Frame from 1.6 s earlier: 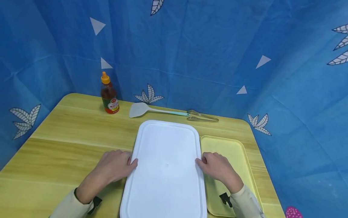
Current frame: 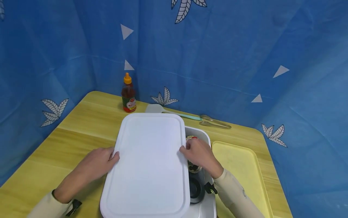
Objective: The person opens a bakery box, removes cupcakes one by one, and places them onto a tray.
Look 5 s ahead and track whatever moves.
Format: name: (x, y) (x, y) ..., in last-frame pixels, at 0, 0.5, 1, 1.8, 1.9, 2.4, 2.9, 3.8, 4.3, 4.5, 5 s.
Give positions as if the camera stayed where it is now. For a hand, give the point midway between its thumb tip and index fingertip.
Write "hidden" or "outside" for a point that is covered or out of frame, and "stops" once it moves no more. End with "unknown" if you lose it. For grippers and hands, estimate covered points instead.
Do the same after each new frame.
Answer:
white box lid: (149, 159) (128, 157) (102, 156) (89, 152) (89, 153) (85, 154) (81, 152) stops
left hand: (119, 155) (96, 156) (69, 155) (60, 154) (61, 154) (57, 152) (55, 152) (53, 151) (73, 140) (91, 140) (125, 147)
right hand: (189, 150) (167, 141) (143, 136) (126, 132) (126, 132) (124, 136) (120, 135) (120, 138) (126, 143) (138, 146) (164, 161)

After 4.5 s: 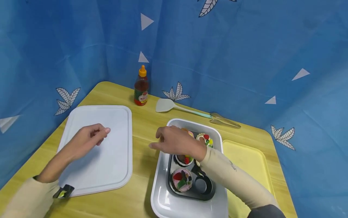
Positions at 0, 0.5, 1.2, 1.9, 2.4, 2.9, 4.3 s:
pink frosted cupcake: (182, 180) (182, 180) (182, 180) (180, 178) (180, 178) (181, 176) (228, 140)
left hand: (108, 135) (144, 144) (165, 150) stops
right hand: (155, 143) (181, 159) (186, 175) (180, 179) (182, 177) (184, 176) (227, 142)

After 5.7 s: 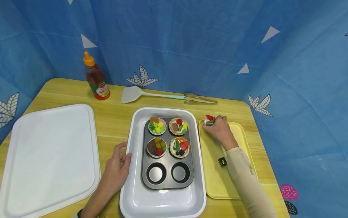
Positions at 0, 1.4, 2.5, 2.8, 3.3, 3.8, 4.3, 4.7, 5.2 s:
right hand: (211, 124) (204, 119) (173, 138) (174, 142) (177, 145) stops

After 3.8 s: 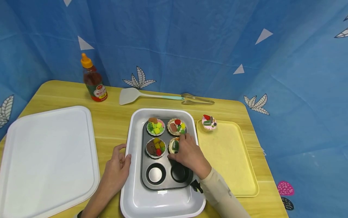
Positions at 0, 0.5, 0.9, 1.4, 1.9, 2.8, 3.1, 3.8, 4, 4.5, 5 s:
cream cupcake with strawberry and dark berries: (176, 146) (176, 146) (176, 145) (177, 144) (180, 143) (220, 124) (231, 121) (233, 121) (233, 122) stops
right hand: (176, 145) (177, 145) (178, 145) (178, 145) (181, 144) (219, 125) (228, 124) (230, 125) (232, 123) (230, 123) (229, 125)

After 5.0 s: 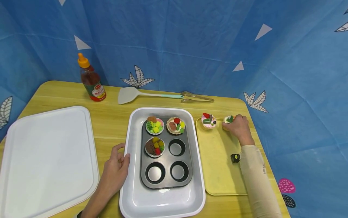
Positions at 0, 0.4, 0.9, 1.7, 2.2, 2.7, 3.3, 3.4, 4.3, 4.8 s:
right hand: (229, 123) (231, 117) (229, 113) (202, 109) (180, 111) (172, 119) (172, 126) stops

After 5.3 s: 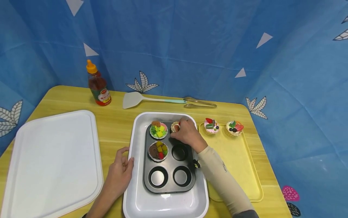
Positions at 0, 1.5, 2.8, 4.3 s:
cream cupcake with brown, red and yellow toppings: (177, 128) (209, 128) (213, 145) hidden
right hand: (177, 132) (208, 127) (214, 146) (194, 133)

